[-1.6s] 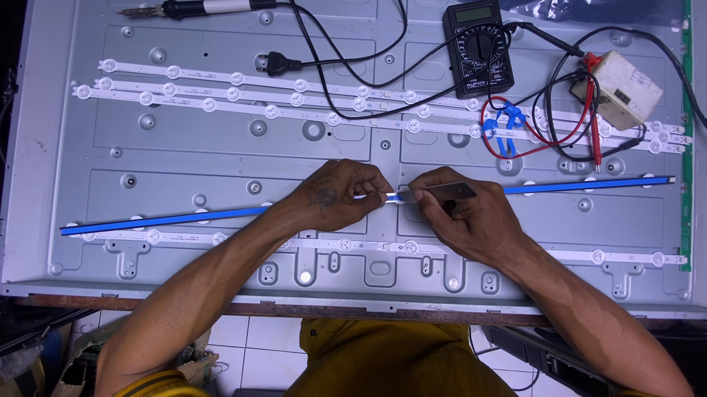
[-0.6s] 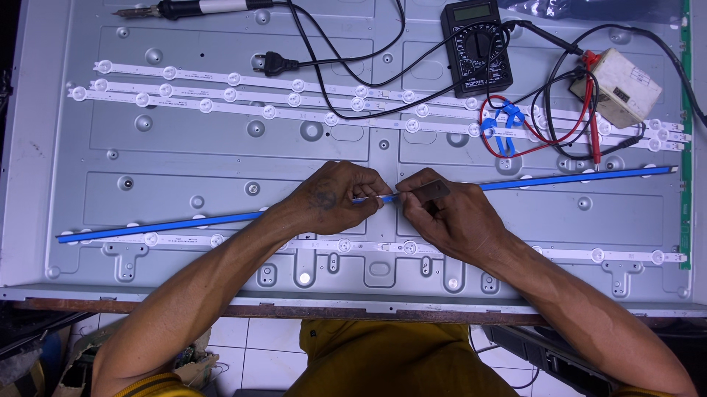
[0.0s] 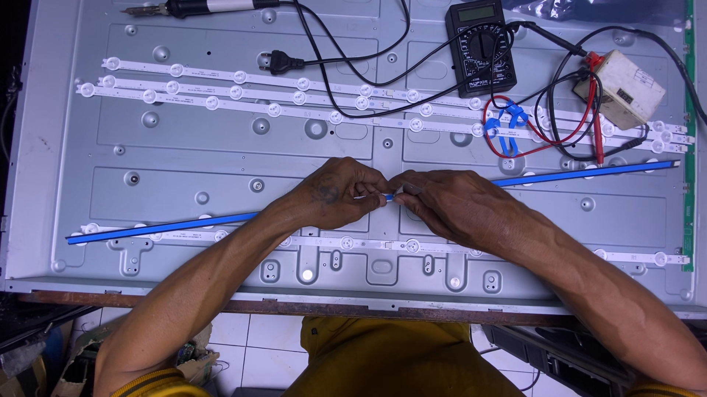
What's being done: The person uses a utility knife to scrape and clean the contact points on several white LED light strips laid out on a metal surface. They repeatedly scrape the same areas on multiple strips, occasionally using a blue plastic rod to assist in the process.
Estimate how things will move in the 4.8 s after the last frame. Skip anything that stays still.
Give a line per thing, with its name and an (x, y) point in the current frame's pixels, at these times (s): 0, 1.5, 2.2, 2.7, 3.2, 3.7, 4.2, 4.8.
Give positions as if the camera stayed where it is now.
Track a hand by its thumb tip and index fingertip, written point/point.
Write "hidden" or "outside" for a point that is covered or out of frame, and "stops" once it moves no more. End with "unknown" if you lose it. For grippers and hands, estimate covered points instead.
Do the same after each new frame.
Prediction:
metal utility knife blade: (408, 194) (431, 208) (414, 205) (409, 204) (413, 206) (412, 207) (409, 206) (397, 200)
right hand: (401, 192)/(398, 190) (423, 209)/(400, 201) (397, 205)/(393, 206) (399, 206)/(392, 199) (401, 211)/(389, 202) (401, 211)/(388, 202) (399, 214)/(387, 201) (392, 214)/(383, 207)

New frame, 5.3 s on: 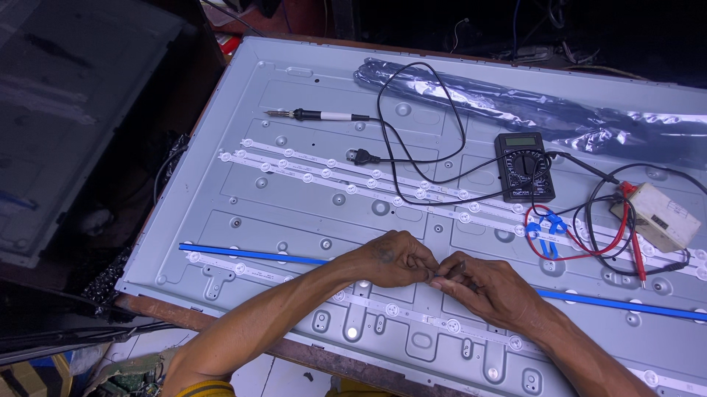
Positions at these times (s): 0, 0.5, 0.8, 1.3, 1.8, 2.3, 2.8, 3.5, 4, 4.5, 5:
white LED strip with blue backing: (424, 272) (437, 270) (440, 270) (438, 269) (431, 266) stops
metal utility knife blade: (455, 272) (477, 252) (488, 259) (456, 256) (459, 271) (459, 276) (477, 268) (473, 269) (467, 276) stops
right hand: (439, 286)/(439, 279) (453, 255)/(466, 275) (466, 254)/(464, 251) (463, 260)/(447, 255) (459, 277)/(447, 268) (457, 282)/(445, 274) (463, 266)/(456, 263) (461, 273)/(446, 257) (466, 289)/(449, 271) (462, 280)/(447, 272) (453, 277)/(441, 271)

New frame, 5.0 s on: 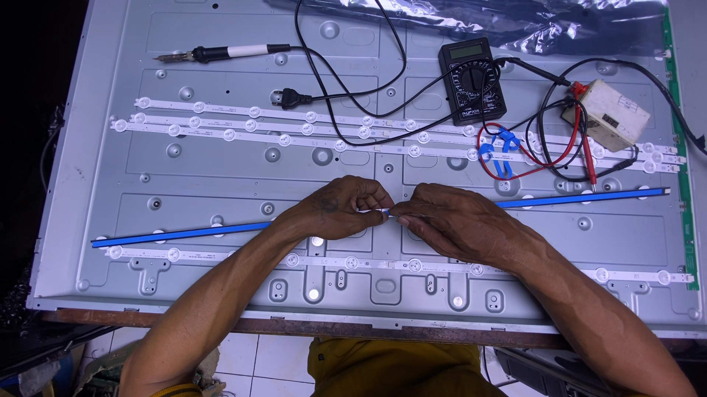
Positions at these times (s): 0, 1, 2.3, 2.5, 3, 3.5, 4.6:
metal utility knife blade: (413, 216) (405, 213) (425, 190) (436, 178) (431, 196) (431, 198) (440, 195)
right hand: (404, 220)/(392, 215) (391, 219)/(385, 215) (402, 191)/(411, 205) (409, 185)/(415, 200) (403, 204)/(407, 209) (405, 207)/(408, 211) (413, 205)/(418, 220)

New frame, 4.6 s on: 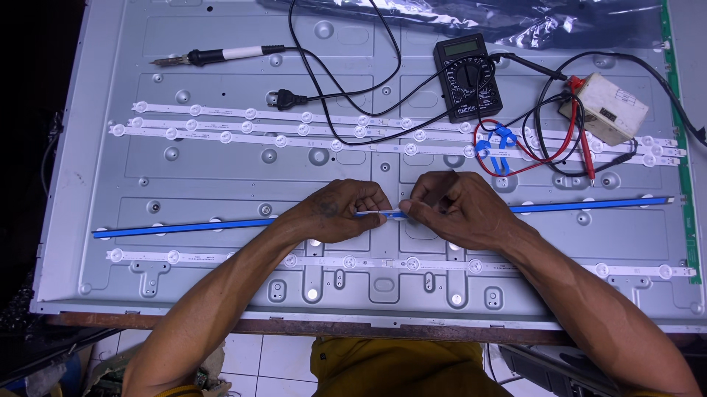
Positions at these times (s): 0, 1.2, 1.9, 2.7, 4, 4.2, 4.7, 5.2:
white LED strip with blue backing: (382, 215) (380, 216) (383, 210) (385, 192) (378, 187) (373, 192) stops
metal utility knife blade: (435, 193) (394, 229) (408, 251) (428, 202) (430, 190) (419, 193) (399, 190) (394, 195)
left hand: (380, 219)/(384, 216) (382, 220)/(387, 218) (378, 212)/(385, 212) (379, 199)/(383, 188) (359, 194)/(359, 182) (358, 199)/(358, 186) stops
right hand: (408, 204)/(414, 219) (410, 224)/(408, 218) (414, 255)/(408, 254) (435, 209)/(417, 188) (433, 184)/(400, 178) (395, 189)/(375, 177) (374, 185)/(359, 180) (372, 191)/(356, 184)

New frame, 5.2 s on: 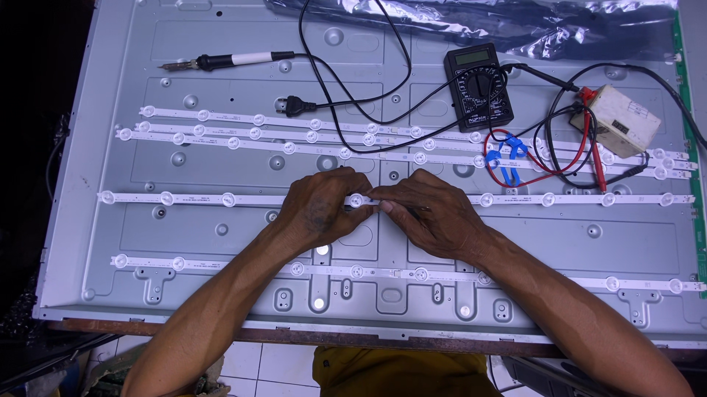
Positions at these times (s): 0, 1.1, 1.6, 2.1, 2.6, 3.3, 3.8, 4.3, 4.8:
metal utility knife blade: (407, 205) (413, 204) (416, 210) (426, 209) (416, 216) (405, 229) (389, 232) (396, 208) (412, 202)
left hand: (364, 205)/(367, 196) (369, 207)/(367, 198) (371, 208)/(370, 200) (369, 211)/(373, 201) (365, 213)/(373, 204) (366, 214)/(375, 204) (366, 217)/(373, 205) (364, 214)/(371, 206) (368, 220)/(374, 209)
right hand: (384, 201)/(367, 193) (388, 194)/(372, 190) (391, 203)/(374, 196) (400, 202)/(385, 187) (392, 211)/(379, 203) (385, 226)/(374, 213) (378, 233)/(373, 227) (369, 200)/(375, 212) (387, 196)/(383, 200)

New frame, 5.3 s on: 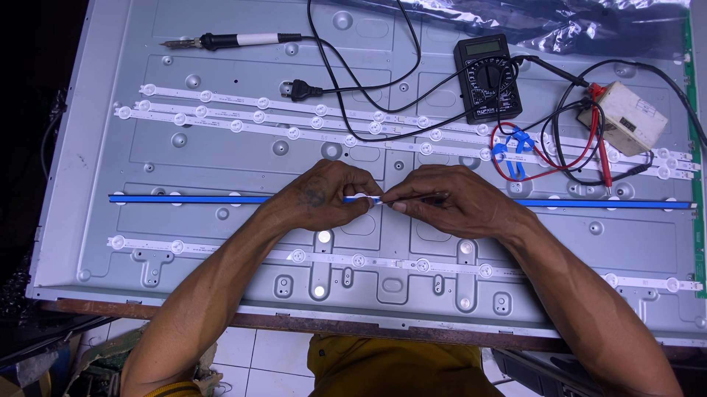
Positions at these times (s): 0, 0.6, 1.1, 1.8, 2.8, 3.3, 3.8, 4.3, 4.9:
white LED strip with blue backing: (383, 200) (384, 202) (384, 201) (392, 199) (393, 196) (397, 197) (396, 202) stops
left hand: (366, 200)/(377, 200) (364, 203)/(378, 201) (366, 202)/(379, 200) (367, 201)/(379, 198) (372, 196)/(379, 193) (383, 198)/(384, 199) (390, 202)/(387, 205) (387, 204)/(383, 207) (387, 205)/(380, 214)
right hand: (399, 204)/(383, 199) (395, 201)/(381, 198) (397, 201)/(383, 197) (408, 189)/(393, 183) (429, 186)/(419, 189) (414, 204)/(415, 204) (410, 206)/(419, 212) (411, 205)/(419, 212) (408, 211)/(423, 220)

